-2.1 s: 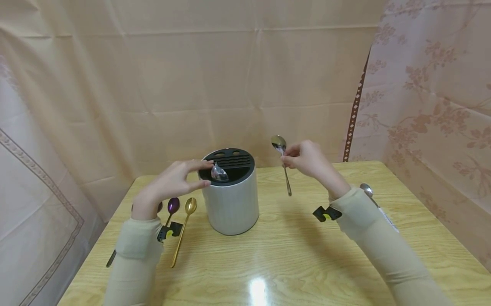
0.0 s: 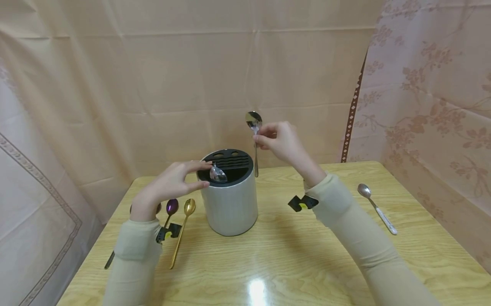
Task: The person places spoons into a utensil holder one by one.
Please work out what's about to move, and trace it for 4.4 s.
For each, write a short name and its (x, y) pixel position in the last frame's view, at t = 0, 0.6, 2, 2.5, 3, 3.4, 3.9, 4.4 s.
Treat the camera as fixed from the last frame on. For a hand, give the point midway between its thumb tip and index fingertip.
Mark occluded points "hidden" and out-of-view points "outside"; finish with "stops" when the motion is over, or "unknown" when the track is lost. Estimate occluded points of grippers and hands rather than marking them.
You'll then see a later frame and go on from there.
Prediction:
silver metal spoon: (255, 145) (251, 138) (249, 153) (248, 161) hidden hidden hidden hidden
right hand: (255, 139) (251, 132) (249, 149) (248, 158) (250, 164) (268, 158) (285, 162) (298, 168)

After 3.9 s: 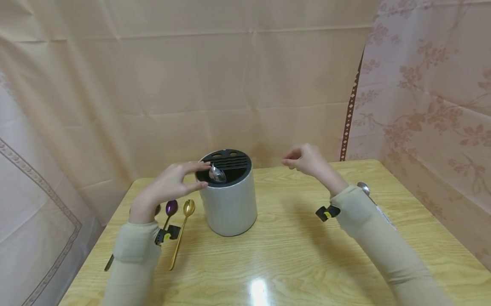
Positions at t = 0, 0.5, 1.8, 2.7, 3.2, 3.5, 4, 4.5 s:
right hand: (283, 162) (297, 168) (330, 183) (352, 189) (362, 192) (365, 196) (373, 203) (371, 204)

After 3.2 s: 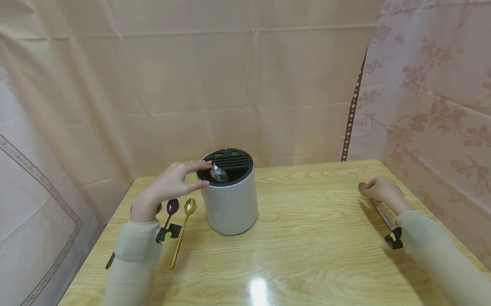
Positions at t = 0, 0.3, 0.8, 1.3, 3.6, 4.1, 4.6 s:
white-handled spoon: (378, 207) (378, 207) (378, 207) (378, 206) (375, 206) (371, 203) (364, 199)
right hand: (364, 193) (367, 196) (375, 203) (373, 204) (371, 203) (368, 200) unknown

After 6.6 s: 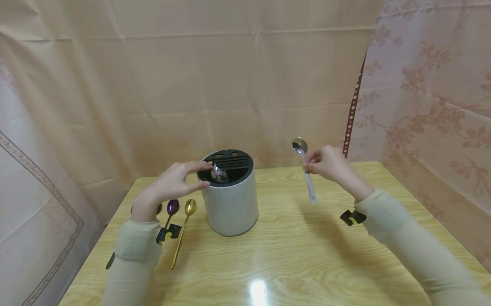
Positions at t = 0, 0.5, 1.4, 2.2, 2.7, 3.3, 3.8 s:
white-handled spoon: (306, 171) (291, 165) (268, 157) (252, 148) (244, 138) (239, 143) (238, 150)
right hand: (306, 166) (291, 160) (268, 153) (251, 143) (244, 133) (238, 139) (237, 146)

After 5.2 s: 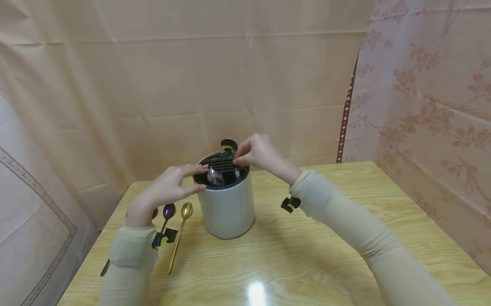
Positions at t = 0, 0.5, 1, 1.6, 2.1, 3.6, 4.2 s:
left hand: (209, 178) (209, 179) (209, 179) (208, 178) (209, 180) (183, 186) (177, 212)
right hand: (235, 162) (238, 166) (244, 161) (238, 171) (236, 178) (229, 176) (228, 174)

